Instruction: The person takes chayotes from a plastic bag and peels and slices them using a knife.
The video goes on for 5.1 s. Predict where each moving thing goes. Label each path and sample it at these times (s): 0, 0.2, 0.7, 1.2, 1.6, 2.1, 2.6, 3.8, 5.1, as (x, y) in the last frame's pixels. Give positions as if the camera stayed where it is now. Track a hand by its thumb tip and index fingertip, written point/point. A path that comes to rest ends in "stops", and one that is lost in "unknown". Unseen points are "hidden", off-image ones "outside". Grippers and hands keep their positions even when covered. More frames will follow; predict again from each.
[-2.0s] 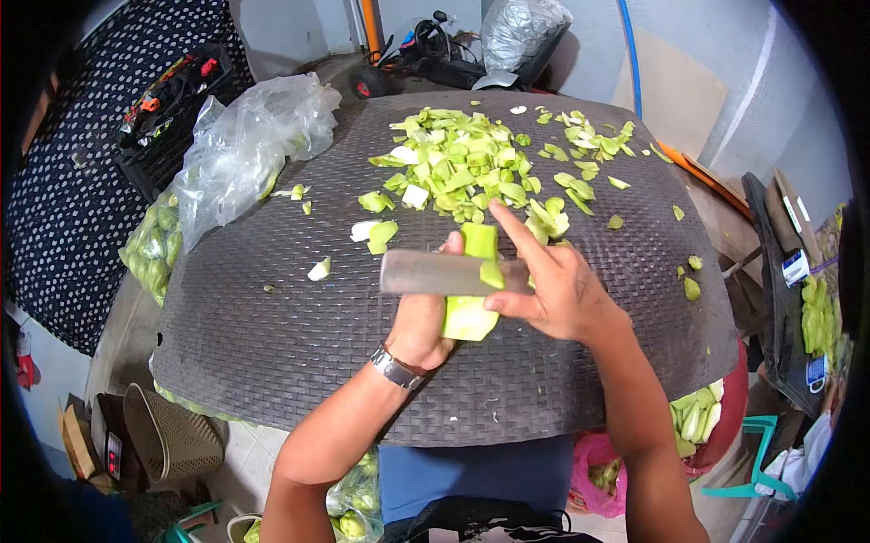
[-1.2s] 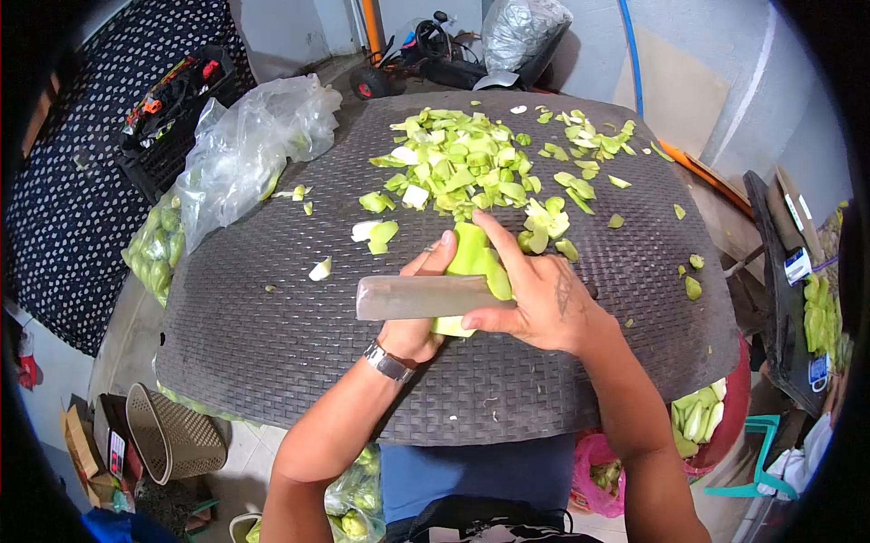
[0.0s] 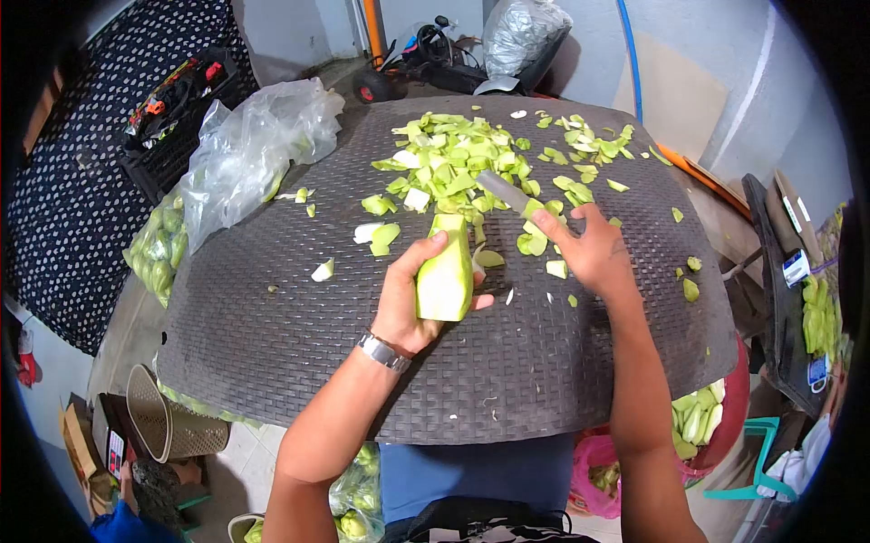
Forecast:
partly peeled green chayote: (444, 271) (446, 273) (438, 266) (453, 254) (453, 253) (454, 252) (464, 257) (435, 249) (437, 255)
wide-bladed knife with black handle: (525, 205) (528, 223) (455, 263) (428, 310) (433, 295) (433, 300) (439, 294) (436, 281) (432, 292)
left hand: (439, 233)/(464, 238) (440, 233)/(467, 242) (409, 230)/(442, 227) (424, 230)/(471, 228) (428, 238)/(461, 236) (423, 237)/(464, 234) (428, 245)/(461, 241) (401, 231)/(446, 230) (407, 237)/(446, 232)
right hand: (548, 217)/(579, 221) (553, 208)/(580, 218) (464, 300)/(502, 230) (439, 346)/(482, 221) (444, 332)/(489, 216) (444, 335)/(488, 214) (456, 323)/(494, 208) (448, 313)/(481, 240) (446, 325)/(450, 241)

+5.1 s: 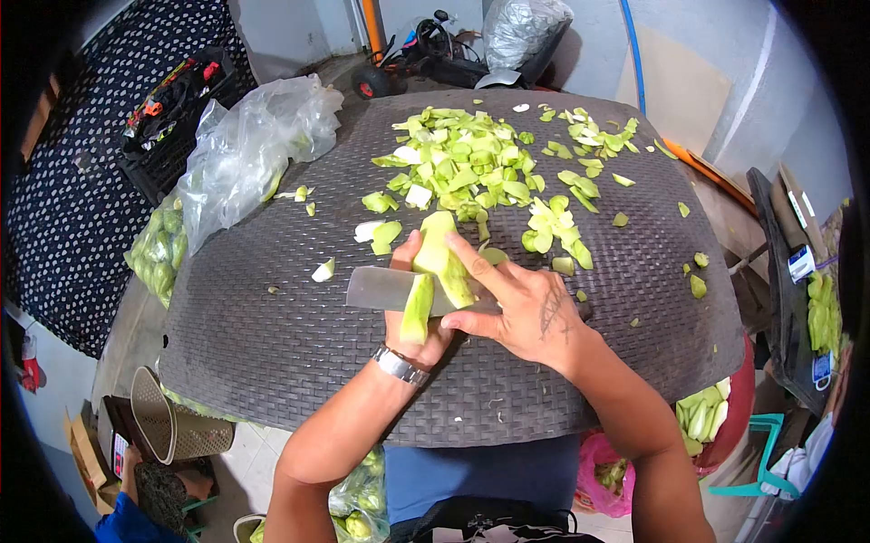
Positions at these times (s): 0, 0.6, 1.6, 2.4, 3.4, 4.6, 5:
partly peeled green chayote: (439, 254) (441, 268) (452, 254) (452, 257) (461, 250) (441, 262) (453, 233)
wide-bladed knife with black handle: (435, 293) (508, 216) (431, 296) (425, 320) (444, 292) (548, 190) (449, 280)
left hand: (408, 236)/(449, 231) (408, 233)/(447, 225) (413, 236)/(455, 227) (429, 251)/(434, 220) (422, 233)/(457, 223) (422, 233)/(453, 224) (432, 201)/(472, 199)
right hand: (450, 327)/(453, 240) (529, 225)/(545, 256) (447, 330)/(482, 224) (441, 353)/(484, 223) (463, 325)/(498, 204) (570, 210)/(584, 211) (462, 322)/(496, 215)

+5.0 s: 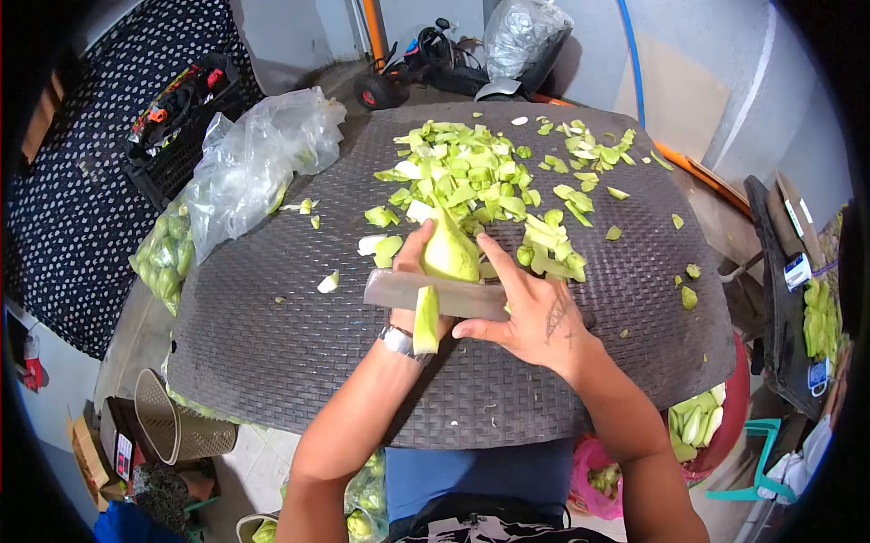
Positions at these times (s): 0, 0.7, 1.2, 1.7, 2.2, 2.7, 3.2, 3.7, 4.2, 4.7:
partly peeled green chayote: (450, 252) (459, 261) (451, 267) (456, 257) (462, 258) (466, 284) (453, 269) (455, 258) (462, 279) (461, 262)
wide-bladed knife with black handle: (446, 296) (447, 306) (523, 227) (449, 290) (446, 300) (513, 237) (553, 209) (444, 300) (466, 266) (442, 308)
left hand: (430, 223)/(468, 220) (440, 231)/(480, 233) (429, 228)/(459, 230) (430, 233)/(453, 221) (432, 228)/(473, 231) (446, 236)/(488, 241) (436, 230)/(462, 231) (420, 238)/(465, 236) (433, 245)/(449, 242) (435, 242)/(469, 235)
right hand: (457, 334)/(490, 235) (460, 338)/(484, 239) (525, 248)/(562, 215) (461, 321)/(496, 237) (464, 327)/(493, 237) (526, 260)/(554, 204) (568, 217)/(564, 259) (457, 328)/(496, 277) (479, 295)/(515, 250) (458, 333)/(495, 255)

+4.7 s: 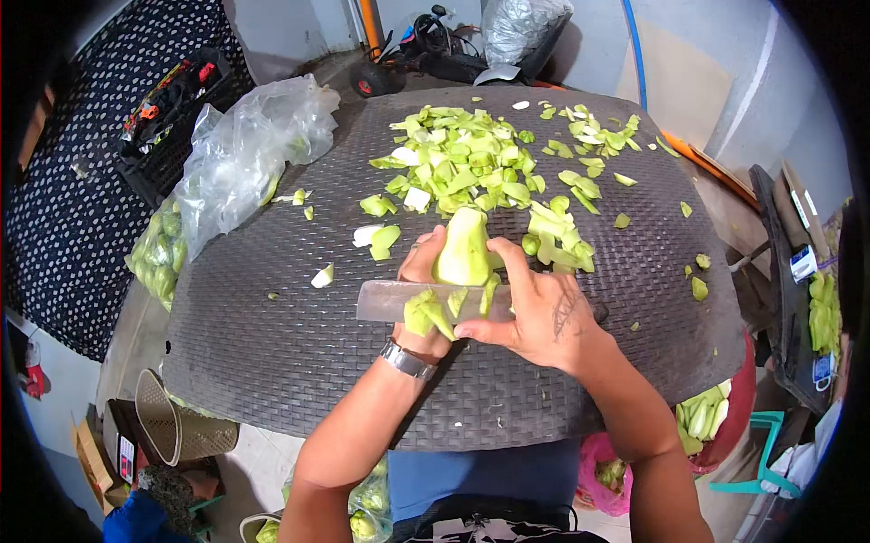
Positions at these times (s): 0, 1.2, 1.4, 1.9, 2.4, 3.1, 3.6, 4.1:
partly peeled green chayote: (464, 252) (472, 281) (464, 278) (468, 290) (463, 283) (470, 249) (461, 266) (479, 247)
wide-bladed knife with black handle: (443, 303) (524, 223) (507, 235) (496, 250) (511, 253) (452, 292) (534, 208) (462, 285)
left hand: (435, 231)/(471, 223) (456, 236)/(488, 245) (446, 229)/(480, 235) (450, 238)/(477, 238) (442, 230)/(477, 236) (442, 227)/(487, 228) (440, 222)/(480, 226) (455, 228)/(488, 225)
right hand: (461, 331)/(500, 245) (538, 248)/(569, 195) (523, 261)/(548, 211) (514, 280)/(546, 197) (525, 273)/(556, 196) (466, 324)/(506, 235) (544, 236)/(571, 206) (480, 310)/(512, 226)

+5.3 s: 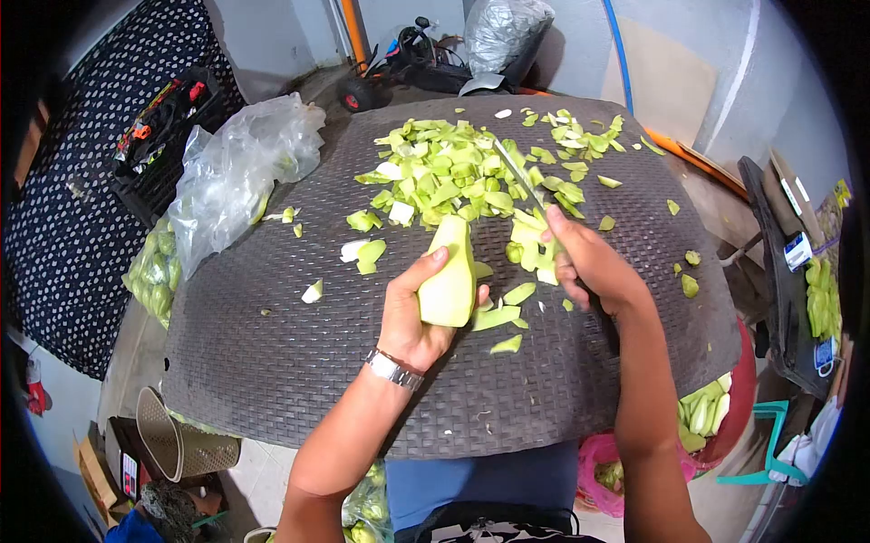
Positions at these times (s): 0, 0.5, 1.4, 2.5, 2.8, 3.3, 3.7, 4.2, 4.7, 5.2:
partly peeled green chayote: (447, 276) (431, 272) (442, 262) (459, 270) (453, 288) (460, 284) (460, 287) (454, 293) (438, 273) (438, 278)
wide-bladed knife with black handle: (527, 187) (568, 207) (424, 309) (438, 290) (487, 225) (449, 282) (450, 278) (505, 228) (565, 195) (516, 174)
left hand: (435, 243)/(459, 243) (404, 238)/(444, 241) (414, 232)/(457, 236) (427, 240)/(466, 238) (432, 236)/(475, 246) (430, 241)/(475, 241) (422, 243)/(466, 239) (428, 242)/(482, 249) (427, 245)/(456, 233) (426, 242)/(449, 244)
right hand: (550, 209)/(544, 242) (588, 181)/(535, 222) (446, 346)/(472, 243) (460, 323)/(489, 219) (505, 264)/(529, 200) (472, 314)/(501, 214) (479, 307)/(504, 219) (525, 256)/(549, 195) (584, 197)/(536, 229) (539, 217)/(529, 231)

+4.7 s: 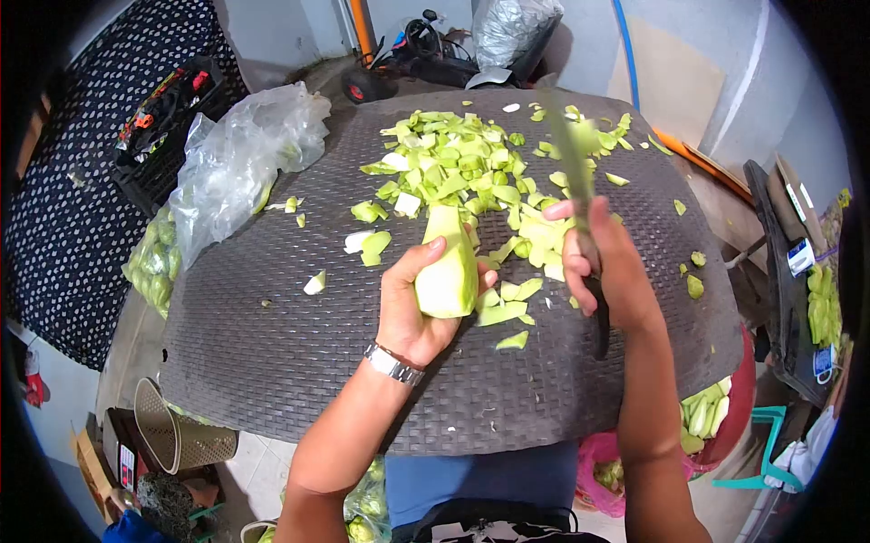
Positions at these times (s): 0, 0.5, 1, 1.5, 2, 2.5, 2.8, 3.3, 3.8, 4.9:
partly peeled green chayote: (446, 266) (445, 271) (452, 271) (443, 261) (451, 270) (433, 258) (452, 263) (455, 265) (462, 258) (467, 281)
wide-bladed knife with black handle: (578, 190) (527, 167) (517, 229) (524, 223) (518, 235) (519, 206) (442, 317) (436, 321) (458, 295) (473, 250)
left hand: (436, 237)/(465, 226) (434, 234)/(456, 237) (441, 242)/(471, 234) (436, 237)/(436, 205) (446, 248)/(465, 208) (415, 223)/(448, 215) (425, 226)/(465, 232) (432, 230)/(476, 231) stops
right hand: (598, 193)/(546, 224) (550, 211)/(538, 226) (566, 226)/(579, 206) (567, 242)/(565, 215) (555, 229)/(568, 210) (535, 239)/(554, 227) (463, 351)/(482, 245) (460, 354)/(481, 244) (477, 319)/(507, 222) (497, 292)/(528, 228)

